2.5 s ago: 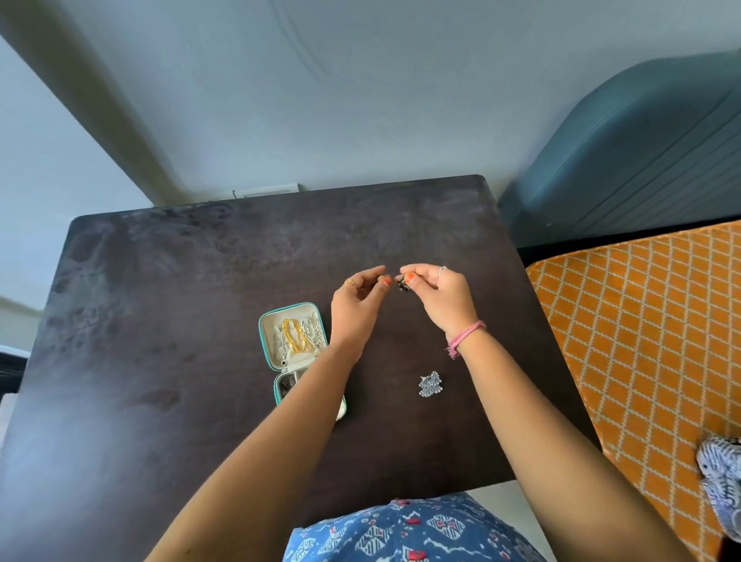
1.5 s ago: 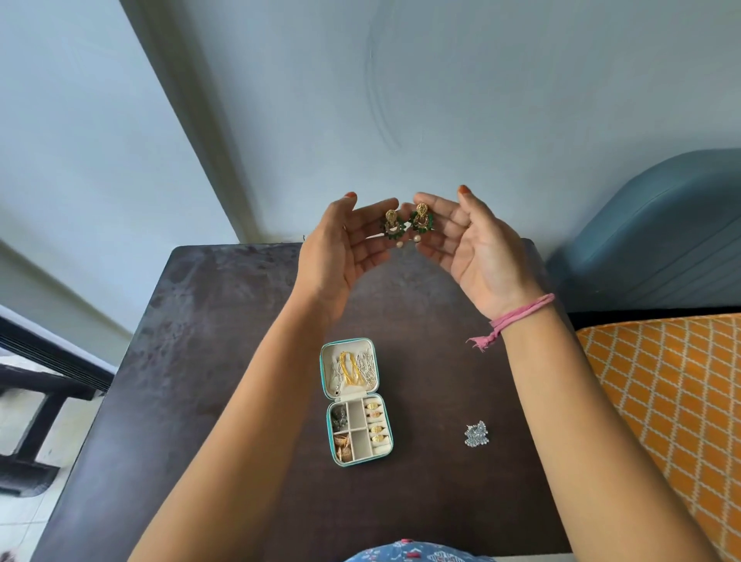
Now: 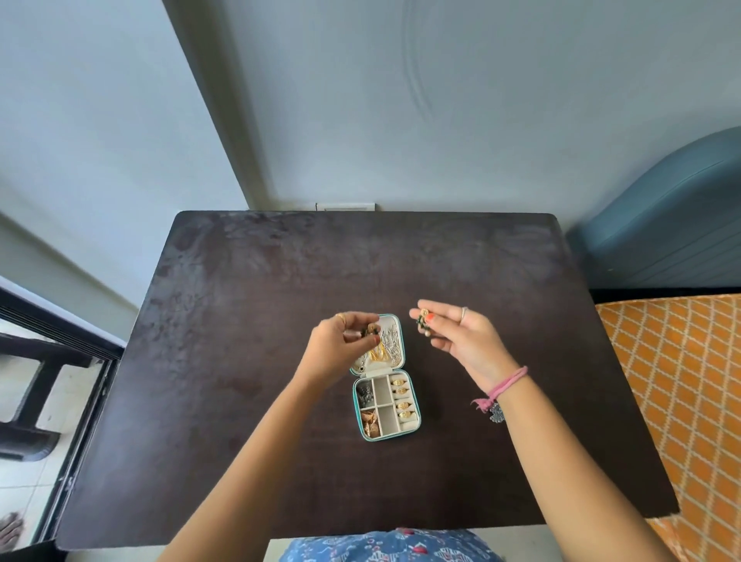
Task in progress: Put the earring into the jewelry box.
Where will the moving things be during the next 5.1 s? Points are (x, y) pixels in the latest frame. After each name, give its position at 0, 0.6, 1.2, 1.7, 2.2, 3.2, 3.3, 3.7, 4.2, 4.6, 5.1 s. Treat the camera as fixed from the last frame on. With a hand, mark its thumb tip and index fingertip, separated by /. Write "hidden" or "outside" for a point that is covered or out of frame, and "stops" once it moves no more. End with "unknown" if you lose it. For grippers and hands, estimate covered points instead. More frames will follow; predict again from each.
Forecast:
green and gold earring: (373, 331) hidden hidden (378, 389) hidden hidden hidden hidden hidden hidden hidden
green and gold earring: (424, 322) (423, 363) (418, 370) (400, 379) (380, 394) stops
silver earring: (497, 412) (497, 412) (497, 412) (497, 412) (497, 412) (497, 412) (497, 412) (497, 412) (498, 411) (500, 406) (492, 374)
silver earring: (497, 414) (497, 414) (497, 414) (497, 414) (497, 414) (497, 414) (497, 414) (497, 414) (507, 410) (509, 406) (515, 386)
left hand: (377, 342)/(380, 322) (386, 388)/(384, 379) (372, 383)/(374, 379) (353, 359)/(344, 365) (308, 391)/(302, 401) (355, 358)/(348, 367) (378, 356)/(370, 366) (471, 391)/(475, 392) (504, 413)/(491, 394) (497, 404)/(497, 401) (494, 379)/(495, 365)
right hand: (427, 317)/(418, 303) (428, 354)/(419, 343) (424, 363)/(415, 350) (403, 382)/(397, 369) (384, 393)/(377, 382) (478, 390)/(474, 384) (501, 390)/(499, 383) (529, 404)/(519, 396) (514, 405)/(510, 393) (520, 399)/(513, 395) (525, 383)/(517, 370)

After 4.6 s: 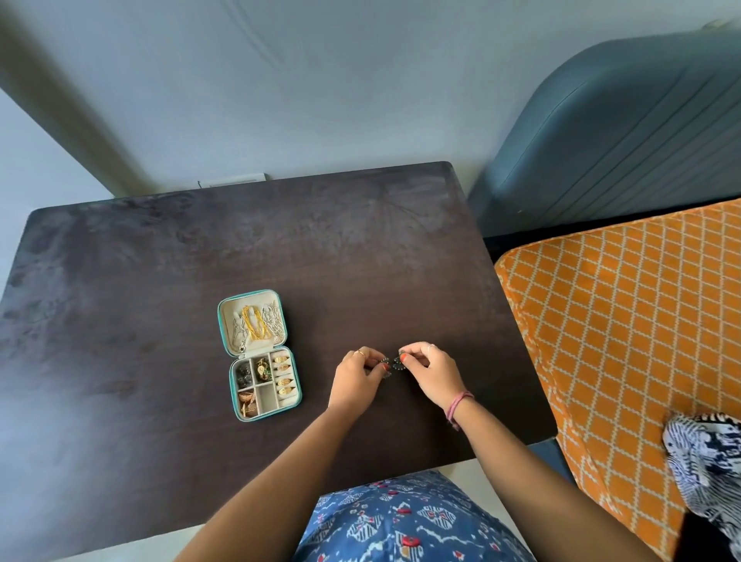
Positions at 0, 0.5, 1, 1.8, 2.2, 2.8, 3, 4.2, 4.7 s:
silver earring: (387, 365) (363, 336) (339, 307) (271, 211) (249, 193) (251, 243) (255, 298) hidden hidden
silver earring: (398, 363) (392, 343) (371, 302) (302, 206) (276, 188) (282, 240) (293, 294) (312, 353) (300, 363)
left hand: (383, 364)/(383, 360) (364, 340)/(364, 326) (338, 306)/(343, 297) (218, 188)/(275, 194) (191, 172)/(245, 179) (244, 246)/(253, 231) (259, 306)/(258, 291) (250, 390)/(259, 398) (254, 397)/(256, 406)
right hand: (405, 355)/(400, 351) (398, 339)/(391, 327) (374, 296)/(365, 287) (361, 160)/(297, 187) (336, 136)/(270, 166) (300, 224)/(281, 221) (299, 289)/(287, 277) (317, 347)/(308, 335) (304, 358)/(298, 346)

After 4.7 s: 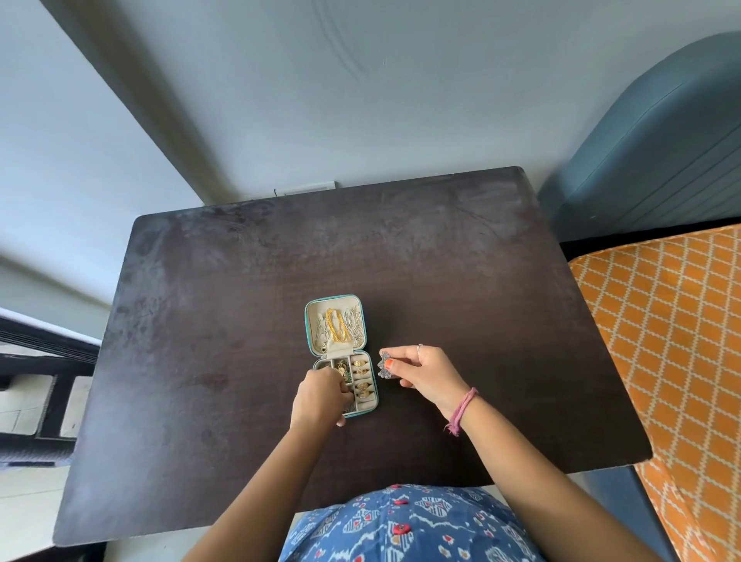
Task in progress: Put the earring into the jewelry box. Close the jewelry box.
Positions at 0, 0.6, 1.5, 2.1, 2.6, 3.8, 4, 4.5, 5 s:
teal jewelry box: (342, 353) (342, 353) (342, 353) (342, 353) (335, 348) (341, 377) stops
silver earring: (386, 366) (365, 386) (343, 398) (337, 392) (337, 392) hidden hidden hidden hidden
left hand: (338, 396)/(340, 405) (290, 361)/(277, 381) (265, 363)/(252, 382) (288, 344)/(299, 348) (290, 321)/(310, 326) (288, 383)/(306, 339) (301, 361)/(334, 335) (305, 347)/(322, 343) (302, 411)/(305, 417)
right hand: (389, 361)/(382, 349) (365, 385)/(360, 374) (344, 388)/(341, 384) (366, 322)/(366, 317) (364, 302)/(361, 304) (352, 412)/(368, 360) (347, 418)/(350, 362) (352, 424)/(352, 367) (351, 412)/(353, 364)

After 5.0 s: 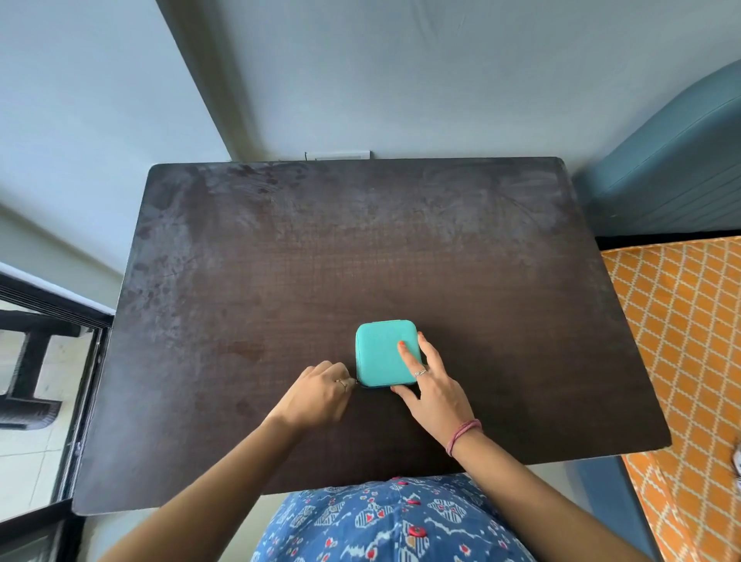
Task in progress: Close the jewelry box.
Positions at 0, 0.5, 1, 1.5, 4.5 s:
teal jewelry box: (388, 353) (387, 355) (389, 354) (389, 354) (158, 310)
left hand: (347, 386)/(345, 393) (376, 420)/(376, 419) (383, 359)/(357, 345) (381, 360)/(358, 340) (112, 316)/(128, 314)
right hand: (396, 390)/(402, 342) (403, 388)/(405, 340) (366, 402)/(377, 397) (425, 387)/(427, 392) (191, 304)/(189, 305)

